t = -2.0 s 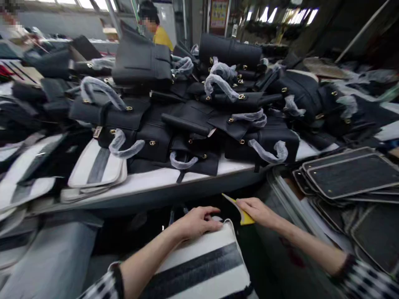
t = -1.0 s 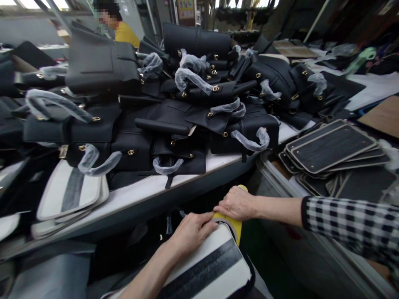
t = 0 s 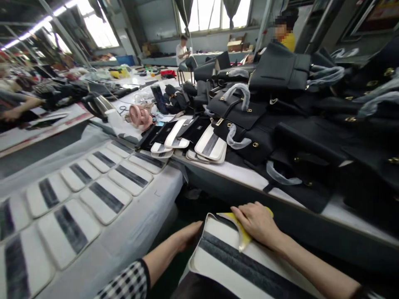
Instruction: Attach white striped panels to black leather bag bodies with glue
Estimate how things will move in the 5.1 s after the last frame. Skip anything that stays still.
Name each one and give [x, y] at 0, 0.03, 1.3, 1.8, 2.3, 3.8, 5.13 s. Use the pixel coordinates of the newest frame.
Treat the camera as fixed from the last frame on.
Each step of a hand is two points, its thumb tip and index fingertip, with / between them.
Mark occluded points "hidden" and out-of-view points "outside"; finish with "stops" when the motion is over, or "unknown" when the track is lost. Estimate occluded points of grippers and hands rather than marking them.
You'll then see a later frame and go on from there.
yellow scraper tool: [243, 229] [238, 225] [211, 204] [211, 205] [211, 208] [233, 219] [256, 203]
black leather bag body with white striped panel: [240, 264] [239, 261] hidden hidden hidden [232, 258] [254, 272]
right hand: [234, 208]/[242, 222] [228, 205]/[237, 218] [193, 205]/[206, 205] [194, 208]/[207, 208] [193, 210]/[206, 210] [219, 196]/[228, 209] [248, 186]/[246, 203]

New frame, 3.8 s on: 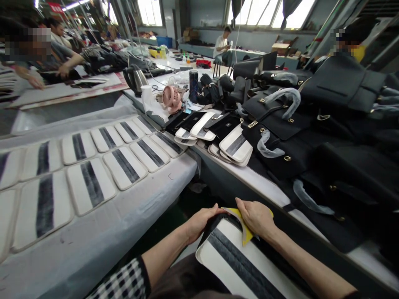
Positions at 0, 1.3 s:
yellow scraper tool: [246, 226] [278, 218]
black leather bag body with white striped panel: [243, 264] [265, 286]
left hand: [219, 203]/[230, 213] [233, 221]/[230, 217]
right hand: [238, 199]/[242, 214] [276, 199]/[266, 214]

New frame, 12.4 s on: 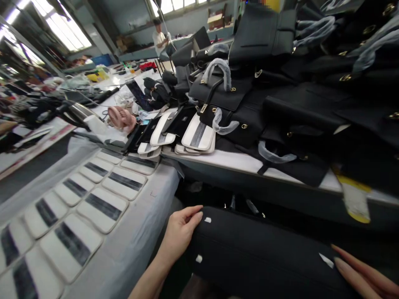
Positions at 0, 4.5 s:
black leather bag body with white striped panel: [262, 257] [256, 264]
left hand: [202, 213]/[204, 208] [197, 235]/[190, 243]

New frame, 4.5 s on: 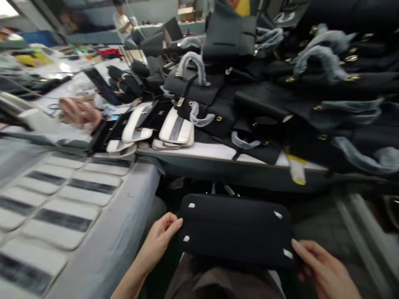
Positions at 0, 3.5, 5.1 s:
black leather bag body with white striped panel: [236, 231] hidden [28, 262]

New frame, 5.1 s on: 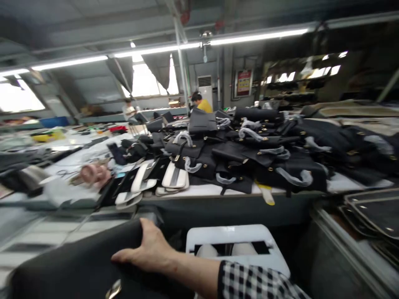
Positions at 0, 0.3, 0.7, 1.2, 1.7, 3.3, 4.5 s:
black leather bag body with white striped panel: [94, 270] outside outside [173, 288] outside outside outside
right hand: [117, 265]/[136, 227] [124, 261]/[117, 261] [161, 262]/[163, 247] [178, 242]/[180, 245] [180, 256]/[187, 265] [168, 281]/[170, 291] outside

